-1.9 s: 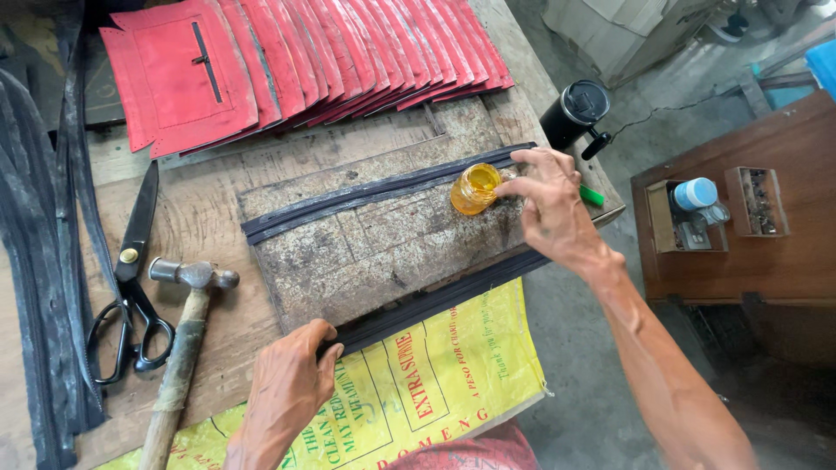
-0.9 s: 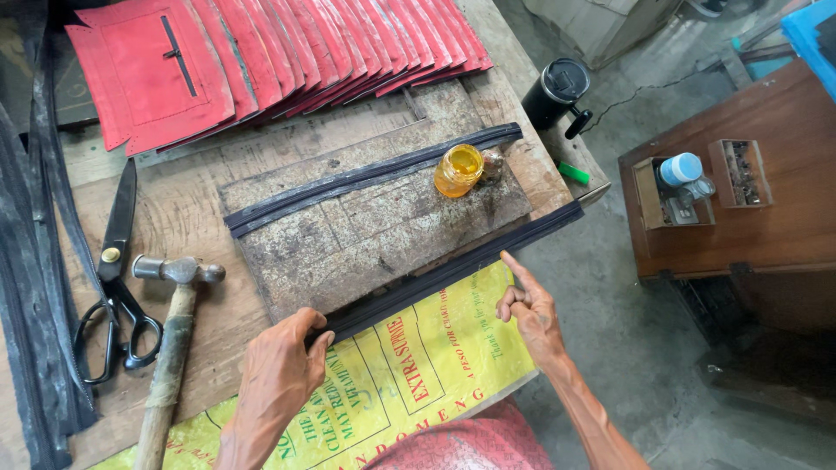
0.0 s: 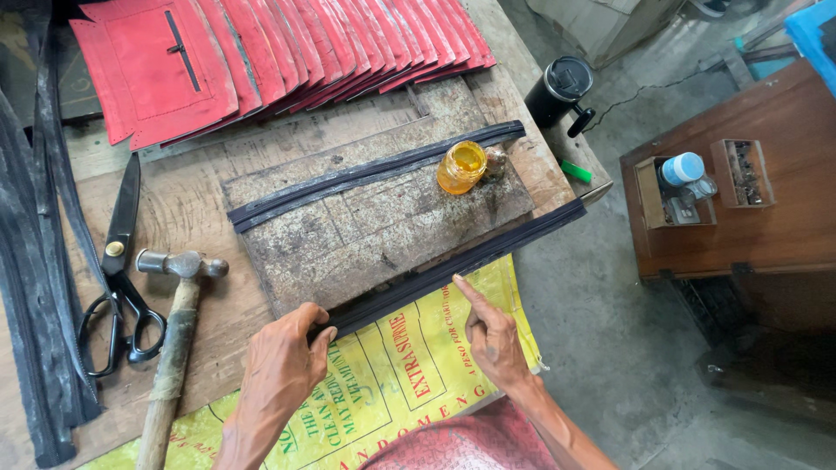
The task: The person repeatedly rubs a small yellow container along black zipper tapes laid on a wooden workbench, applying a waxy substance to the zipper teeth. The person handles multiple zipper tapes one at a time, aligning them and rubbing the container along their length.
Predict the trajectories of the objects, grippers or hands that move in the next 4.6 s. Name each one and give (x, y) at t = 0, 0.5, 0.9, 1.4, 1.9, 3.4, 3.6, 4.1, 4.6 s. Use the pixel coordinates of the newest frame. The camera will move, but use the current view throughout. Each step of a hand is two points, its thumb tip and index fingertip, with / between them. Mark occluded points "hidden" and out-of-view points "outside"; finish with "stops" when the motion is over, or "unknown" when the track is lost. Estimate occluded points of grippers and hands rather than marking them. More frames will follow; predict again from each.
left hand: (332, 332)/(320, 319) (332, 331)/(319, 319) (328, 329)/(320, 321) (324, 328)/(316, 322) (322, 332)/(313, 327) (316, 332)/(309, 326) stops
right hand: (484, 325)/(466, 275) (464, 324)/(441, 285) (461, 324)/(437, 285) (489, 252)/(464, 252) (507, 168)/(481, 169) (411, 370)/(410, 301) (420, 365)/(422, 295) (406, 379)/(396, 308) (396, 383)/(380, 314)

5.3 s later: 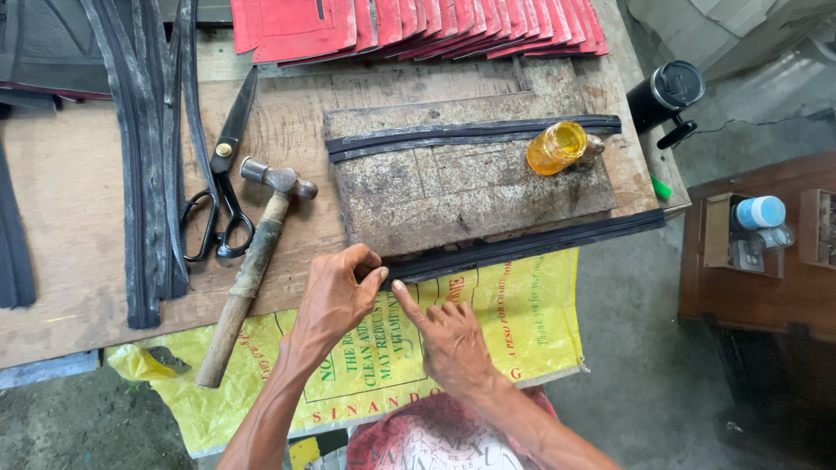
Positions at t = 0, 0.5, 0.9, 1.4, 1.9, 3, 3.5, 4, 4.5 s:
right hand: (435, 327)/(406, 287) (611, 175)/(580, 142) (596, 162)/(561, 151) (619, 180)/(586, 160) (675, 259)/(679, 232) (645, 263)/(641, 237) (611, 272)/(600, 243) (599, 271)/(589, 246) (625, 254)/(612, 241)

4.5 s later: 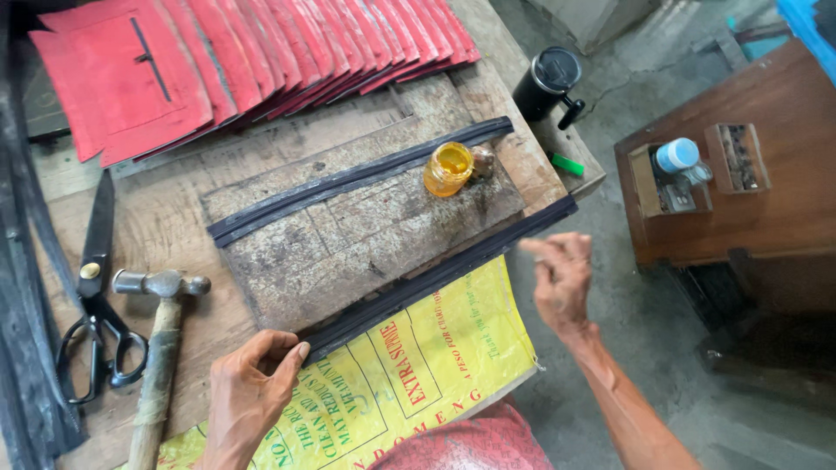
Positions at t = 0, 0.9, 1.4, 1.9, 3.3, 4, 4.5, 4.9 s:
right hand: (536, 255)/(521, 246) (497, 162)/(475, 171) (511, 303)/(506, 250) (498, 314)/(487, 260) (453, 335)/(424, 294) (469, 273)/(450, 280) (488, 190)/(453, 173) (506, 182)/(468, 171)

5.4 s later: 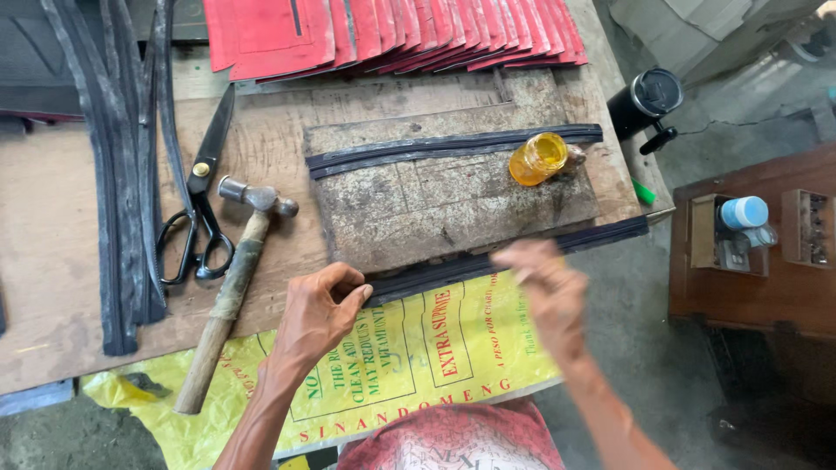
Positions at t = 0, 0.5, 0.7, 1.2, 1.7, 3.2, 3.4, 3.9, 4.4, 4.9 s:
right hand: (520, 277)/(503, 252) (451, 349)/(457, 279) (442, 347)/(448, 280) (433, 345)/(418, 289) (444, 342)/(421, 290) (433, 342)/(394, 297) (429, 340)/(395, 315) (589, 178)/(561, 162) (523, 245)/(506, 237) (433, 358)/(428, 285)

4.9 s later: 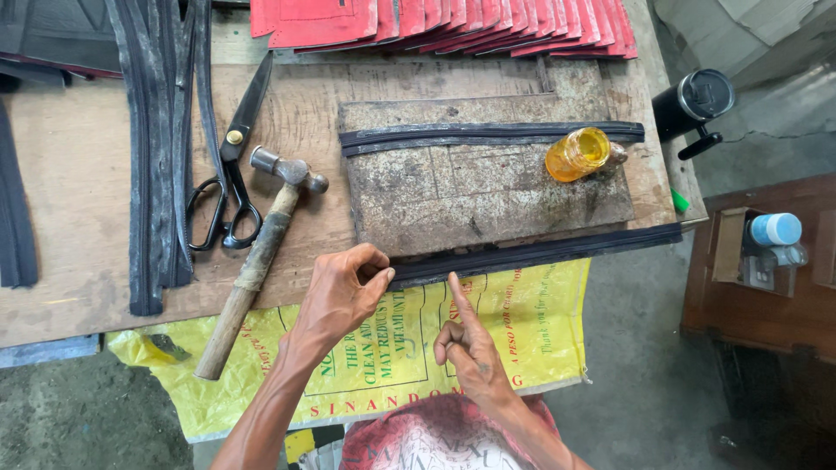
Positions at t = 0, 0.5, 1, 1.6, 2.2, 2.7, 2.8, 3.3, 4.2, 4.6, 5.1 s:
black zipper tape: (529, 255) (530, 255) (555, 256) outside (558, 250) (537, 244) (537, 245) (543, 244) (545, 255) stops
left hand: (389, 272)/(385, 266) (389, 272)/(385, 266) (427, 304)/(447, 279) (731, 392)/(780, 197) (426, 267)/(435, 235) (429, 243)/(422, 223) (429, 243)/(422, 222) (426, 244)/(425, 227) (432, 262)/(427, 238) (432, 270)/(429, 242) (422, 281)/(422, 253)
right hand: (453, 351)/(454, 277) (436, 336)/(406, 294) (471, 291)/(443, 214) outside (713, 245)/(758, 220) (682, 244)/(721, 229) (682, 244)/(721, 228) (687, 243)/(736, 225) (660, 244)/(726, 230) (646, 247)/(728, 232) (620, 251)/(720, 223)

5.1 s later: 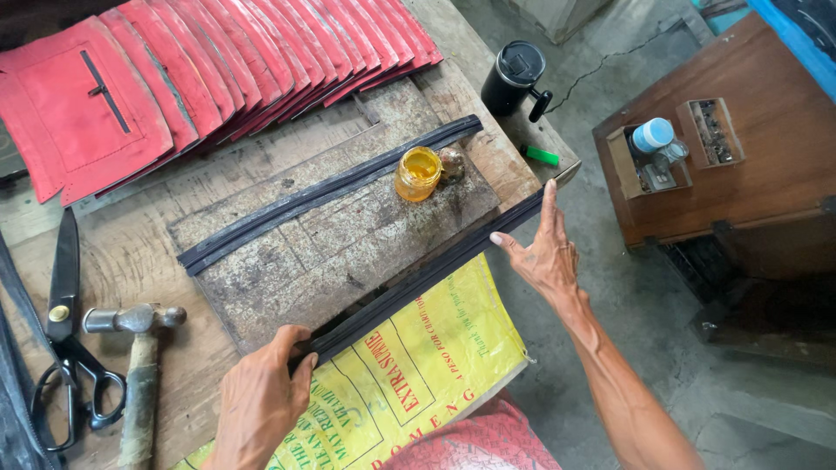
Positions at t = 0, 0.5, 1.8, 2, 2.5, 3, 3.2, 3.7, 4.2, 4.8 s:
left hand: (313, 358)/(303, 329) (314, 358)/(295, 344) stops
right hand: (492, 237)/(558, 179) (480, 240)/(549, 172) (469, 188)/(438, 173) (483, 196)/(454, 198) (564, 224)/(554, 207) (555, 229)/(547, 206) (551, 234)/(543, 210) (537, 244)/(523, 224) (522, 255)/(507, 232) (514, 263)/(499, 238)

